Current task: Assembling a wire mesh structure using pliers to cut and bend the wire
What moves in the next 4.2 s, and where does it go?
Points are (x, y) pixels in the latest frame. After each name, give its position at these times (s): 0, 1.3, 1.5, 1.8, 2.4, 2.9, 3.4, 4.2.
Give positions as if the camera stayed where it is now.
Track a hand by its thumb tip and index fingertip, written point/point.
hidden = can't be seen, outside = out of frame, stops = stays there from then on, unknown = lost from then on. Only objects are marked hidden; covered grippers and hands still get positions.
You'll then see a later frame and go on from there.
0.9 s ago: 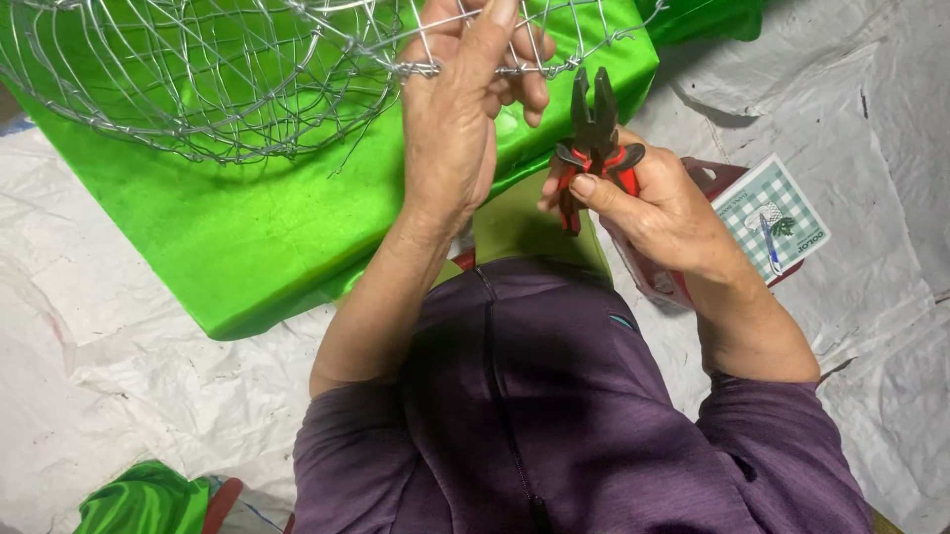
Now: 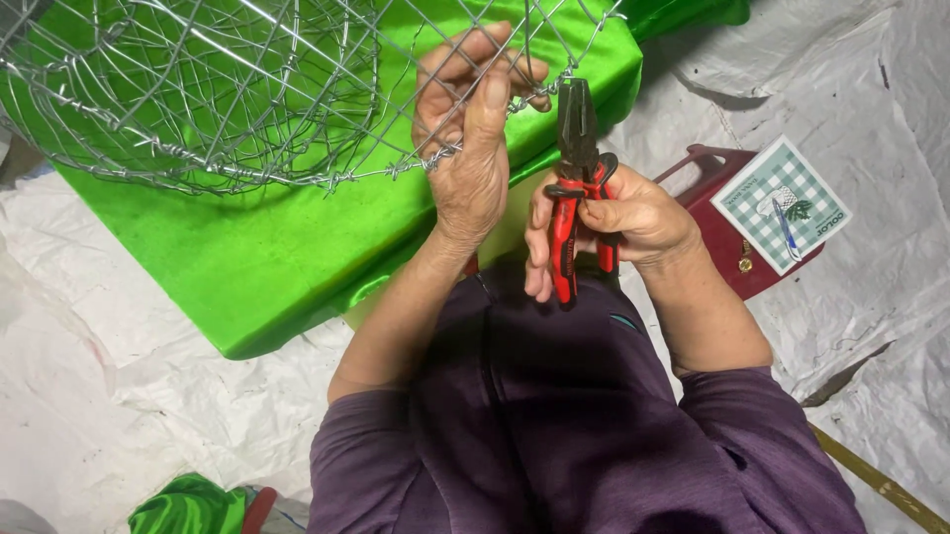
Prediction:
red-handled pliers: (577, 160) (558, 173) (555, 170) (554, 166) (573, 165) (564, 142) (466, 165) (455, 137)
curved wire mesh panel: (334, 82) (320, 100) (319, 100) (317, 96) (301, 78) (156, 65) (78, 163) (93, 183)
left hand: (499, 79)/(484, 43) (480, 98)/(467, 68) (481, 99)/(469, 69) (485, 94)/(470, 65) (492, 62)/(476, 27) (446, 43)/outside (358, 95)/(326, 61) (360, 85)/(332, 55)
right hand: (588, 218)/(541, 223) (557, 225)/(517, 227) (556, 224)/(515, 226) (553, 213)/(524, 230) (550, 208)/(515, 202) (553, 199)/(509, 196) (475, 228)/(430, 238) (434, 184)/(434, 201)

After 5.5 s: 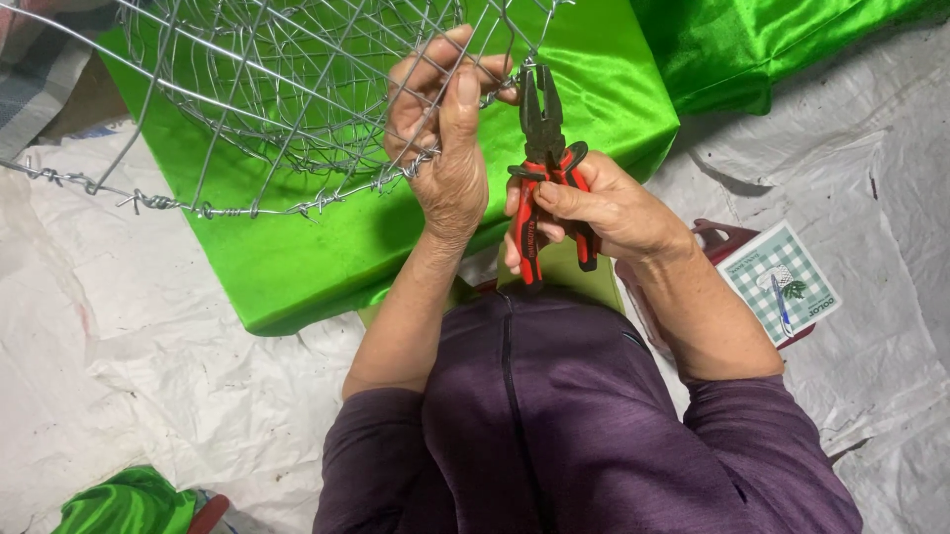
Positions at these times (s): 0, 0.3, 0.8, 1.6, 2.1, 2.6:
red-handled pliers: (545, 154) (555, 151) (800, 55) (693, 83) (733, 54) hidden
curved wire mesh panel: (282, 96) (315, 89) (589, 56) (582, 62) (557, 31) (531, 40)
left hand: (467, 76)/(456, 46) (491, 68)/(483, 39) (624, 83)/(629, 56) (613, 93)/(622, 69) (570, 59)/(580, 29) (539, 74)/(550, 43)
right hand: (543, 193)/(510, 208) (548, 186)/(522, 197) (711, 60)/(730, 64) (657, 29)/(684, 74) (695, 62)/(694, 58) (544, 100)/(563, 71)

